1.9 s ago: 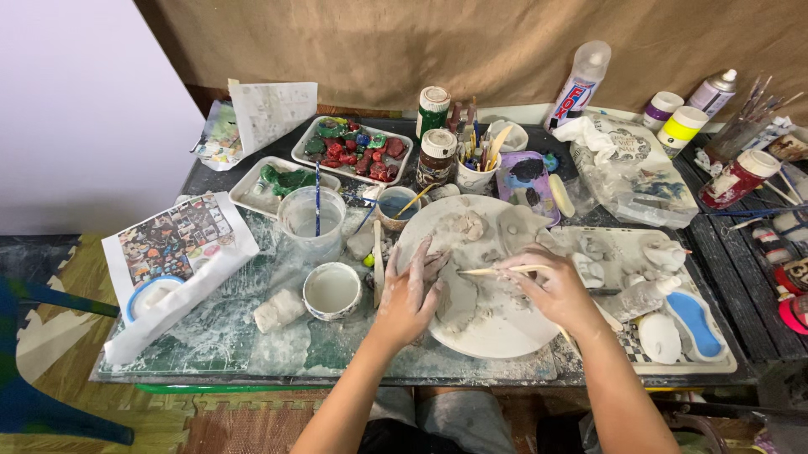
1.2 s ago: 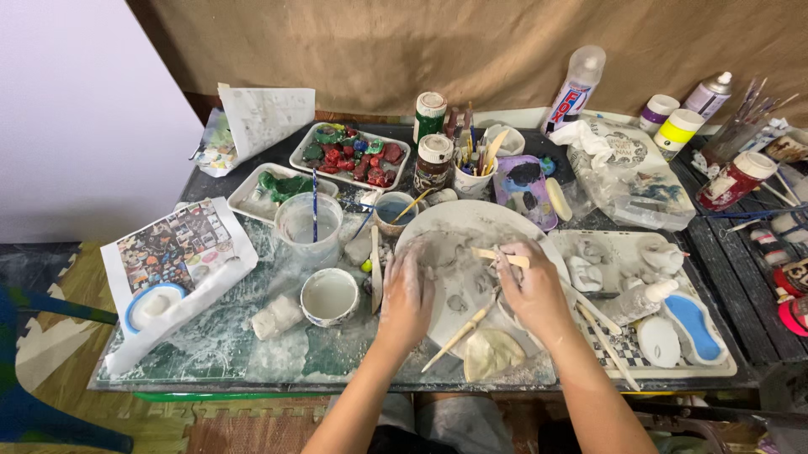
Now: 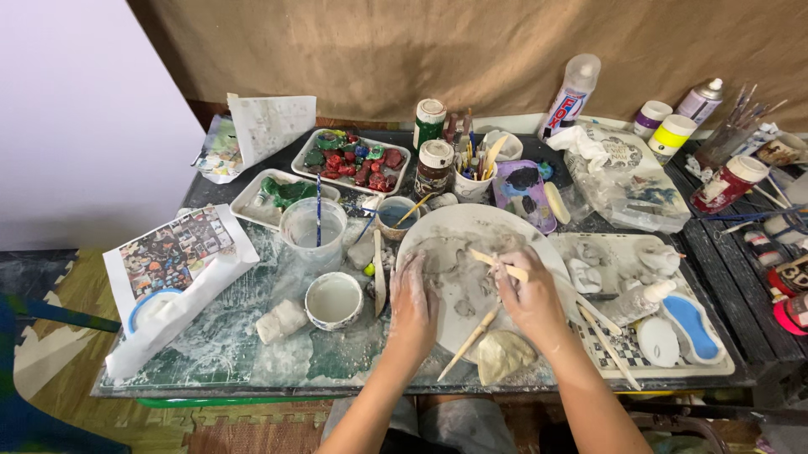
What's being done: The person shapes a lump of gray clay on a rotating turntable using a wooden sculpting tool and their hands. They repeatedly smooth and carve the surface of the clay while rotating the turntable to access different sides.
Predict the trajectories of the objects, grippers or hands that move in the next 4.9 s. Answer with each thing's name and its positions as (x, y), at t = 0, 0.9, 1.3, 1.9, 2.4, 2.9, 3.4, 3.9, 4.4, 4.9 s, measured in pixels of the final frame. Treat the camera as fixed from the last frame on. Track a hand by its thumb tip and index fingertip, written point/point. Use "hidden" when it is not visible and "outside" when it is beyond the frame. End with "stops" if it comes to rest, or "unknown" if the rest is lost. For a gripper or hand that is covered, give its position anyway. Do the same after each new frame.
flat wooden sculpting tool: (499, 264) (503, 280) (486, 274) (480, 270) (501, 262) (575, 280) (608, 303) (552, 317) (502, 283) (473, 282)
flattened oval lump of gray clay: (439, 256) (439, 256) (439, 256) (439, 256) (439, 256) (453, 238) (439, 265) (467, 311) stops
left hand: (430, 291)/(420, 256) (434, 297)/(421, 264) (434, 298)/(421, 263) (434, 299)/(423, 262) (437, 300)/(425, 263) (411, 267)/(399, 235) (417, 286)/(406, 243) (449, 300)/(446, 263) (445, 303)/(445, 266) (451, 302)/(439, 262)
right hand: (499, 270)/(500, 263) (502, 279)/(504, 281) (490, 277)/(495, 273) (479, 276)/(485, 267) (502, 264)/(509, 260) (580, 281)/(578, 282) (623, 306)/(612, 299) (558, 324)/(547, 306) (503, 295)/(500, 282) (472, 286)/(476, 282)

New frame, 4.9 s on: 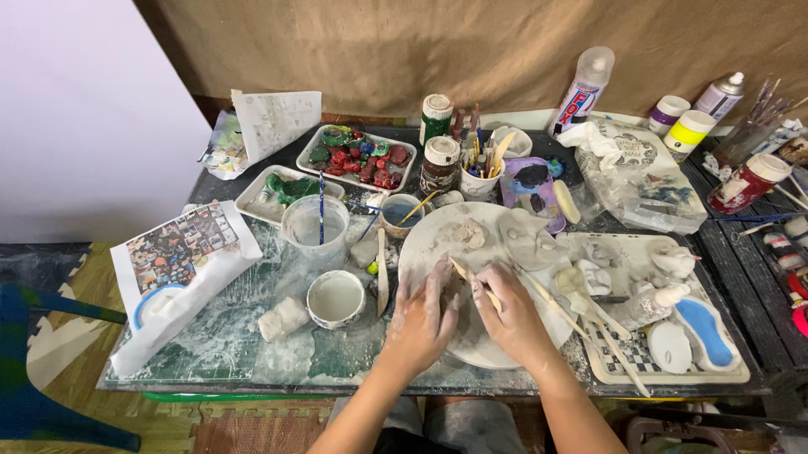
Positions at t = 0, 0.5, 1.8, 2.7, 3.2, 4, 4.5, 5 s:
flat wooden sculpting tool: (476, 284) (503, 291) (512, 274) (514, 288) (538, 323) (531, 353) (501, 358) (522, 363)
flattened oval lump of gray clay: (468, 313) (468, 313) (468, 313) (468, 313) (471, 316) (514, 317) (476, 320) (476, 320)
left hand: (454, 304)/(441, 263) (452, 306)/(439, 268) (453, 307)/(437, 268) (446, 307)/(432, 264) (427, 299)/(421, 261) (450, 327)/(449, 290) (454, 329)/(452, 293) (464, 339)/(464, 307)
right hand: (475, 288)/(479, 284) (504, 301)/(501, 295) (529, 282)/(517, 270) (522, 295)/(510, 281) (536, 333)/(535, 323) (535, 365)/(536, 360) (500, 374)/(504, 370) (523, 371)/(526, 365)

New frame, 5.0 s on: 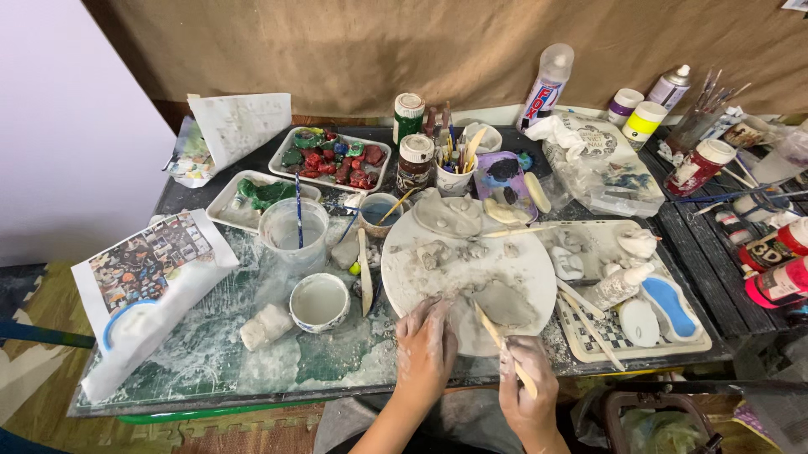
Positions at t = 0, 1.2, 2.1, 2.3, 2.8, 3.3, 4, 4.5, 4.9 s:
flat wooden sculpting tool: (505, 349) (537, 338) (503, 282) (505, 287) (475, 290) (473, 284) (466, 318) (493, 312) (484, 314)
left hand: (449, 330)/(447, 300) (450, 331)/(449, 295) (416, 304)/(420, 278) (416, 301)/(420, 278) (417, 300)/(418, 278) (417, 301)/(416, 279) (428, 312)/(423, 287) (423, 309)/(413, 280) (423, 311)/(414, 280)
right hand: (507, 357)/(509, 352) (538, 344)/(536, 347) (507, 291)/(498, 277) (500, 293)/(495, 287) (469, 293)/(471, 288) (468, 285)/(470, 282) (460, 310)/(465, 310) (484, 307)/(486, 308) (476, 308)/(479, 308)

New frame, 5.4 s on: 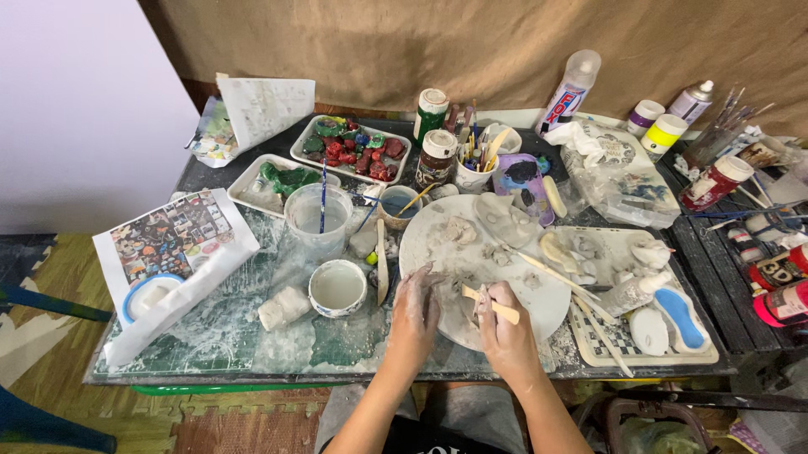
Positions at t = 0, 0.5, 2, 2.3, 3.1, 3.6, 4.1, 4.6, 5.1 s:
flat wooden sculpting tool: (490, 304) (577, 304) (644, 327) (619, 317) (516, 267) (514, 268) (509, 280) (510, 299) (543, 332)
flattened oval lump of gray clay: (475, 309) (475, 309) (475, 309) (475, 309) (475, 309) (475, 309) (475, 309) (473, 307) (493, 308)
left hand: (435, 297)/(428, 269) (428, 293)/(425, 266) (541, 258)/(553, 234) (458, 259)/(458, 234) (444, 271)/(441, 243) (436, 255)/(436, 238) (416, 274)/(421, 250) (423, 289)/(429, 262) (452, 320)/(447, 283)
right hand: (484, 297)/(485, 300) (569, 300)/(565, 302) (635, 327)/(639, 315) (614, 321)/(615, 310) (511, 275)/(506, 264) (510, 277)/(504, 269) (508, 283)/(504, 278) (504, 300)/(499, 292) (534, 329)/(530, 329)

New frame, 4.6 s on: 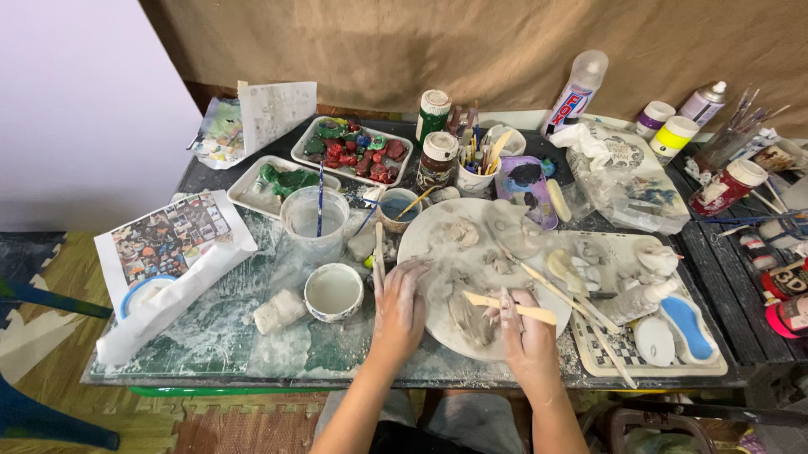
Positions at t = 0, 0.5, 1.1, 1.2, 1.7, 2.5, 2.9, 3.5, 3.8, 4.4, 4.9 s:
flat wooden sculpting tool: (509, 306) (542, 340) (536, 336) (538, 336) (506, 309) (532, 308) (543, 323) (502, 303) (495, 295) (498, 267) (484, 270)
flattened oval lump of gray clay: (471, 314) (492, 316) (496, 316) (496, 316) (473, 316) (472, 313) (460, 307) (462, 311) (462, 311) (463, 308) (457, 302)
left hand: (420, 295)/(426, 268) (449, 327)/(444, 290) (455, 326)/(445, 296) (452, 325)/(444, 292) (421, 291)/(416, 263) (415, 289)/(412, 262) (421, 291)/(413, 265) (422, 295)/(415, 268) (423, 297)/(418, 269) (433, 297)/(439, 255) (439, 293)/(429, 243)
right hand: (502, 307)/(498, 298) (533, 338)/(529, 337) (527, 329)/(524, 327) (526, 329)/(525, 327) (498, 306)/(495, 304) (519, 302)/(518, 304) (527, 318)/(529, 316) (495, 303)/(495, 299) (488, 294)/(487, 290) (491, 269)/(491, 257) (470, 266)/(480, 264)

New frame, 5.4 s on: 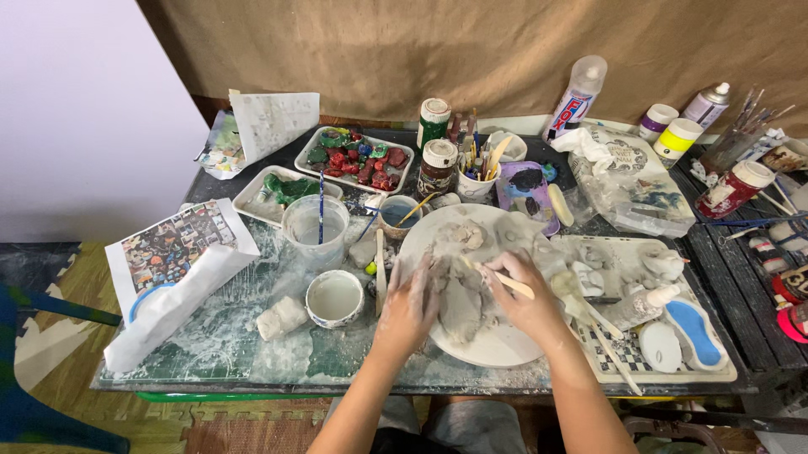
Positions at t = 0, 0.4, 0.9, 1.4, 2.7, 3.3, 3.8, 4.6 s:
flat wooden sculpting tool: (497, 276) (516, 289) (504, 293) (531, 295) (524, 290) (490, 306) stops
left hand: (434, 293)/(427, 252) (435, 288)/(430, 256) (432, 289)/(432, 263) (423, 302)/(427, 277) (428, 316)/(422, 287) stops
right hand: (490, 279)/(493, 270) (503, 294)/(500, 282) (492, 293)/(496, 291) (521, 292)/(516, 299) (519, 294)/(517, 288) (480, 302)/(483, 299) stops

